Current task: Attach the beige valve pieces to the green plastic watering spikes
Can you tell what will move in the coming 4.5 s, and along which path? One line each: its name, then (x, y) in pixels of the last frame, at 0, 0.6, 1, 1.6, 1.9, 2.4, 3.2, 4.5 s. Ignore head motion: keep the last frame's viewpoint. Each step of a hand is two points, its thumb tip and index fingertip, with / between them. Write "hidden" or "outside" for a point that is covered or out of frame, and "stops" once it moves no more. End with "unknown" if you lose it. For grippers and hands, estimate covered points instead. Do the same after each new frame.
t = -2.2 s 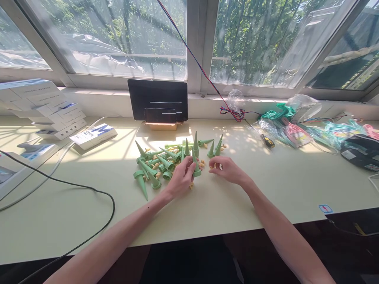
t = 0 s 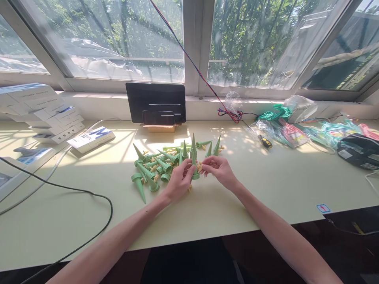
green plastic watering spike: (195, 166) (195, 166) (194, 166) (197, 166) (201, 170) (201, 174) (198, 177) (197, 177)
left hand: (197, 166)/(197, 165) (197, 166)/(197, 166) (197, 167)/(197, 165) (199, 170)/(198, 164) (200, 174)/(203, 168) (201, 178)/(205, 173) (198, 180)/(204, 172) (198, 180)/(202, 174)
right hand: (202, 167)/(204, 166) (202, 166)/(205, 167) (201, 168)/(205, 168) (199, 174)/(201, 169) (200, 179)/(199, 172) (206, 177)/(204, 170) (203, 176)/(204, 177) (201, 175)/(205, 182)

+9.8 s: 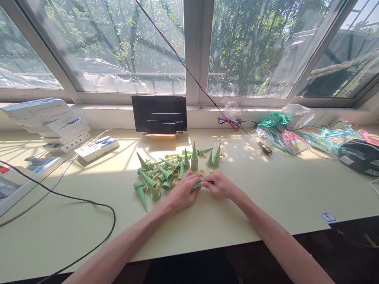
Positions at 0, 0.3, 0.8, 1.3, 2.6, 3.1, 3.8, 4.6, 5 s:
left hand: (199, 187)/(205, 186) (199, 187)/(206, 186) (200, 187)/(205, 186) (200, 187)/(205, 186) (200, 187)/(206, 187) (199, 187)/(205, 187) (200, 187)/(205, 188) (199, 187)/(206, 187) (201, 180)/(203, 175)
right hand: (202, 184)/(213, 189) (203, 184)/(212, 190) (203, 184)/(211, 191) (203, 185)/(212, 190) (203, 184)/(208, 192) (203, 184)/(206, 191) (204, 184)/(204, 191) (204, 184)/(204, 190) (206, 172)/(205, 171)

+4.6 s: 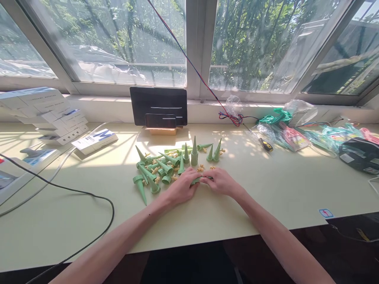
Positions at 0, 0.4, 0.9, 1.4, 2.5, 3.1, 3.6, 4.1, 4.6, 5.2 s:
green plastic watering spike: (197, 180) (196, 172) (194, 164) (195, 163) (195, 163) (196, 163) (197, 164) (194, 167) (184, 161) (179, 159)
left hand: (199, 182)/(205, 182) (200, 175)/(203, 170) (190, 160)/(197, 161) (195, 164)/(202, 163) (200, 171)/(206, 167) (202, 173)/(203, 178) (202, 173)/(203, 178) (198, 166)/(201, 169) (186, 157)/(188, 162) (180, 155)/(182, 160)
right hand: (203, 179)/(203, 185) (206, 167)/(205, 166) (206, 166)/(210, 162) (198, 172)/(197, 176) (197, 176)/(199, 175) (198, 177)/(198, 178) (197, 177)/(198, 179) (201, 171)/(200, 174) (201, 172)/(200, 174) (201, 175)/(197, 175)

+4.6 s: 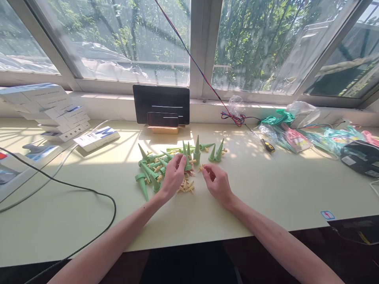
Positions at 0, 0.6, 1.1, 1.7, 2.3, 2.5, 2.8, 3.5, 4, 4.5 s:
green plastic watering spike: (187, 159) (182, 158) (185, 159) (200, 176) (198, 182) stops
left hand: (189, 156)/(190, 161) (183, 154)/(184, 159) (187, 156)/(187, 162) (203, 177)/(201, 178) (197, 176)/(198, 170) (197, 175)/(198, 171) (197, 172)/(198, 171) (200, 175)/(202, 173) (201, 173)/(201, 173) (200, 171)/(202, 173)

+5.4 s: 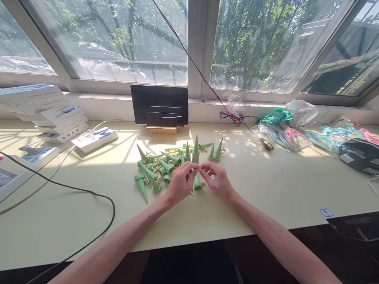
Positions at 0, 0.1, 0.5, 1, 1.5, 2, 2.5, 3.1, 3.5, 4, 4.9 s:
green plastic watering spike: (197, 181) (197, 181) (197, 181) (199, 183) (199, 184) (199, 184) (199, 173) (199, 169) (199, 165) (193, 160) (191, 160)
small beige valve piece: (199, 167) (200, 167) (211, 161) (209, 161) (207, 162) (207, 162) (204, 165) (202, 165) (203, 165) (203, 165) (199, 166)
left hand: (197, 169)/(201, 171) (198, 169)/(201, 171) (199, 174)/(199, 173) (206, 180)/(203, 180) (206, 188)/(202, 183) (205, 187)/(203, 183) (204, 180)/(205, 172) (201, 179)/(204, 167) (200, 178)/(206, 165) (195, 172)/(200, 162) (196, 170)/(198, 162)
right hand: (201, 170)/(198, 170) (201, 170)/(198, 170) (212, 161)/(212, 161) (210, 162)/(211, 164) (208, 164)/(210, 165) (208, 164)/(209, 164) (205, 167)/(205, 167) (205, 166)/(205, 166) (206, 166)/(205, 166) (208, 163)/(207, 163) (204, 166)/(202, 167)

